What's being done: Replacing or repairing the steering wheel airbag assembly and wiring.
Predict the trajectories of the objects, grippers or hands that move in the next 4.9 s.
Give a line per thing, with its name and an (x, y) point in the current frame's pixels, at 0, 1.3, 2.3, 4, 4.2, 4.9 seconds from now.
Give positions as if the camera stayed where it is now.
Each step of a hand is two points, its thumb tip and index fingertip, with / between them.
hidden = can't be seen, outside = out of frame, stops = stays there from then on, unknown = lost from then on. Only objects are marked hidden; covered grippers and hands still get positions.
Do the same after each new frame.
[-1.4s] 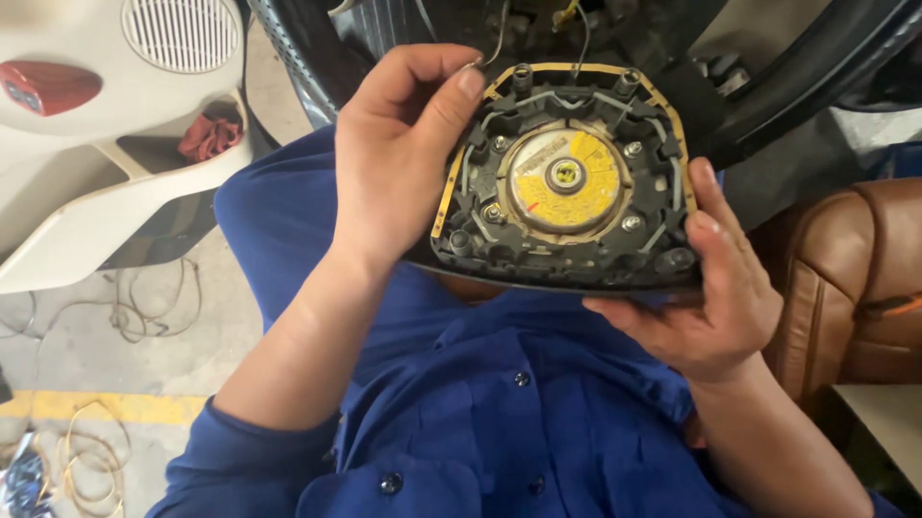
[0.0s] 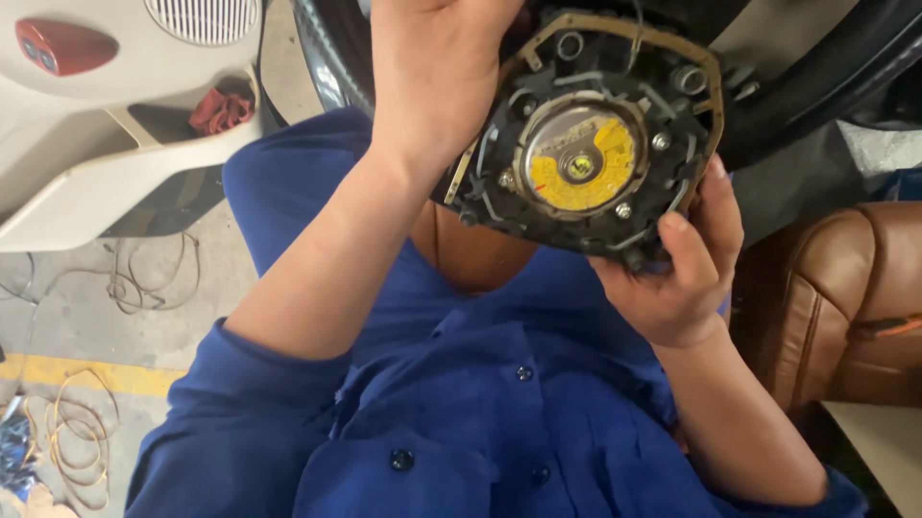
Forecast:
black airbag module with yellow label: (581, 155) (576, 203) (576, 168) (581, 249) stops
orange-handled cutting pliers: hidden hidden hidden hidden (842, 280) (745, 96)
thin black wire with metal terminal: hidden outside hidden (647, 54) (650, 42) outside
left hand: outside/(532, 1) outside unknown
right hand: (585, 232)/(671, 218) (582, 274)/(679, 259) (585, 284)/(708, 254) unknown

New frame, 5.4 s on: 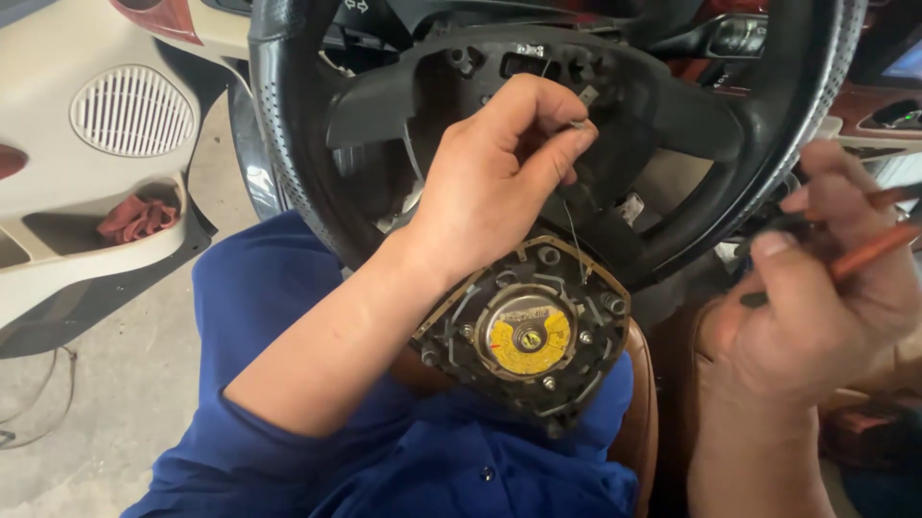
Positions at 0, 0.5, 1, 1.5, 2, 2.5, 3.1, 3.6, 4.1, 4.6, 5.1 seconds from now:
orange-handled cutting pliers: (850, 237) (671, 188) (645, 181) (641, 175) (640, 178) (640, 180) (636, 179) (634, 177) (637, 178) (662, 169) (659, 188)
left hand: (586, 136)/(576, 120) (590, 138)/(581, 122) (584, 149)/(586, 126) (586, 148)/(589, 128) (585, 145)/(586, 128) (580, 147)/(588, 133) (576, 145)/(587, 131) (574, 144)/(584, 133) (579, 145)/(587, 136) (581, 144)/(580, 131) (576, 140)/(595, 107)
right hand: (770, 252)/(808, 195) (678, 237)/(675, 190) (665, 225)/(671, 179) (670, 214)/(671, 175) (664, 214)/(670, 187) (665, 218)/(666, 195) (659, 220)/(660, 204) (656, 214)/(662, 208) (660, 219)/(662, 206) (679, 200)/(691, 200) (680, 247)/(678, 217)

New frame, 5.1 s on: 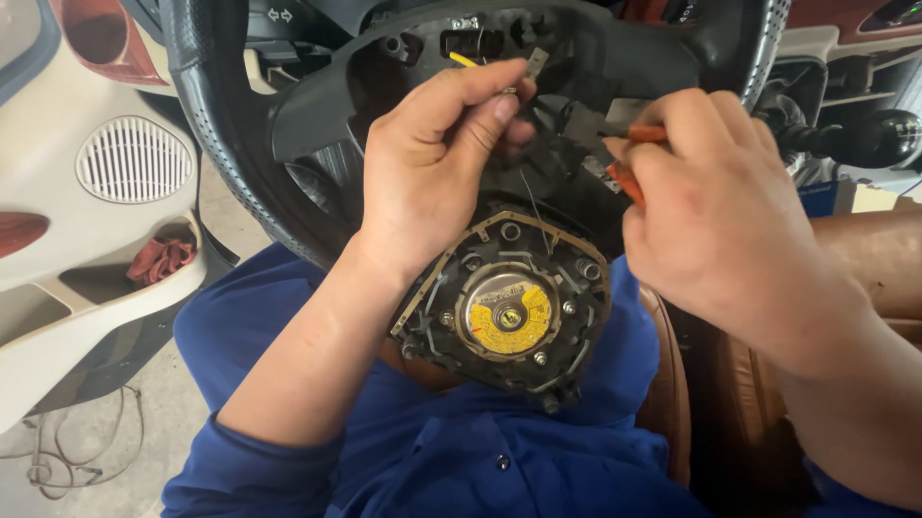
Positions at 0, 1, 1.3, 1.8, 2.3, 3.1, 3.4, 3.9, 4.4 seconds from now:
orange-handled cutting pliers: (605, 140) (668, 107) (662, 124) (621, 150) (633, 151) (629, 152) stops
thin black wire with metal terminal: (510, 91) (534, 100) (527, 82) (541, 127) (552, 144) stops
left hand: (506, 103)/(519, 65) (539, 116)/(528, 89) (528, 99)/(521, 73) (542, 138)/(555, 118) (550, 150)/(557, 135) (550, 149)/(558, 134) (550, 147)/(555, 134) stops
right hand: (637, 197)/(629, 166) (681, 160)/(679, 128) (677, 182)/(675, 148) (669, 190)/(661, 165) (688, 191)/(676, 162) (677, 180)/(673, 162) (679, 182)/(676, 169) (689, 198)/(680, 184) (688, 186)/(683, 187)

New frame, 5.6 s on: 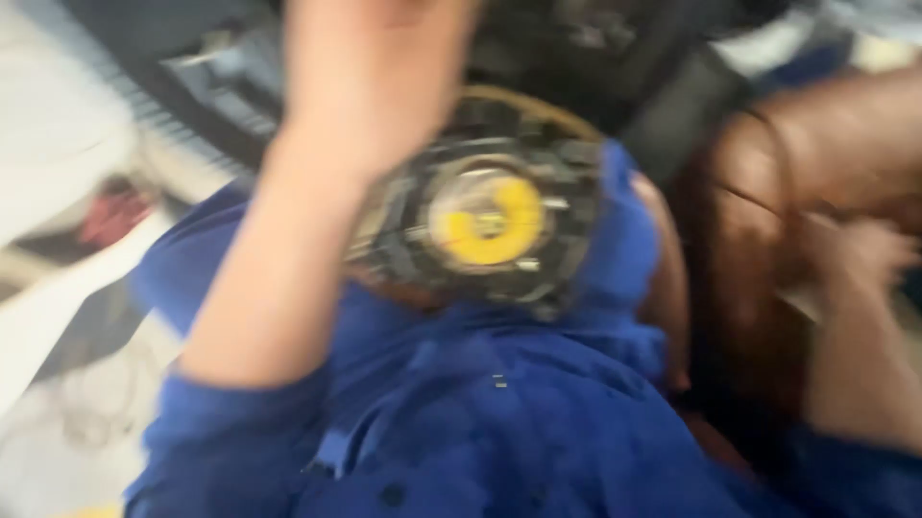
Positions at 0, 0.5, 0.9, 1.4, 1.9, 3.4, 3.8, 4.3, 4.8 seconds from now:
black airbag module with yellow label: (488, 219) (479, 190) (478, 171) (484, 119) (496, 142) (513, 19) (511, 19) (505, 37) (499, 39)
thin black wire with metal terminal: hidden hidden hidden (348, 36) outside outside (409, 14) hidden hidden
right hand: (801, 215)/(817, 247) (572, 274)/(579, 166) (600, 192)/(540, 179) (645, 108)/(582, 143) (631, 160)/(580, 188) (671, 34)/outside (665, 52)/outside (661, 80)/(652, 4) (658, 85)/(629, 26)

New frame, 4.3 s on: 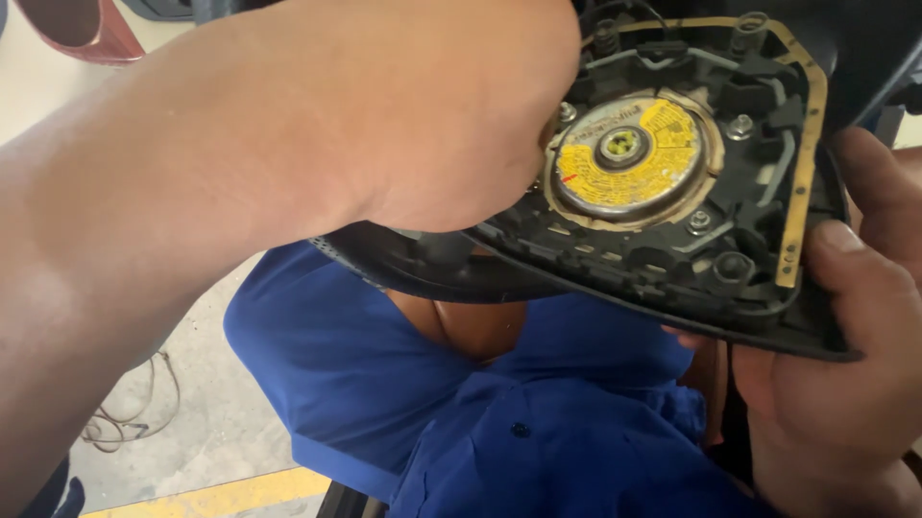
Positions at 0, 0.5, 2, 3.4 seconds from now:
black airbag module with yellow label: (627, 154) (618, 155) (609, 166) (596, 169)
left hand: (492, 136)/(483, 113) (490, 123)/(485, 98) (474, 255)/(465, 201) (491, 198)/(499, 173)
right hand: (847, 239)/(830, 123) (840, 239)/(794, 147) (637, 358)/(797, 270) (640, 363)/(809, 266)

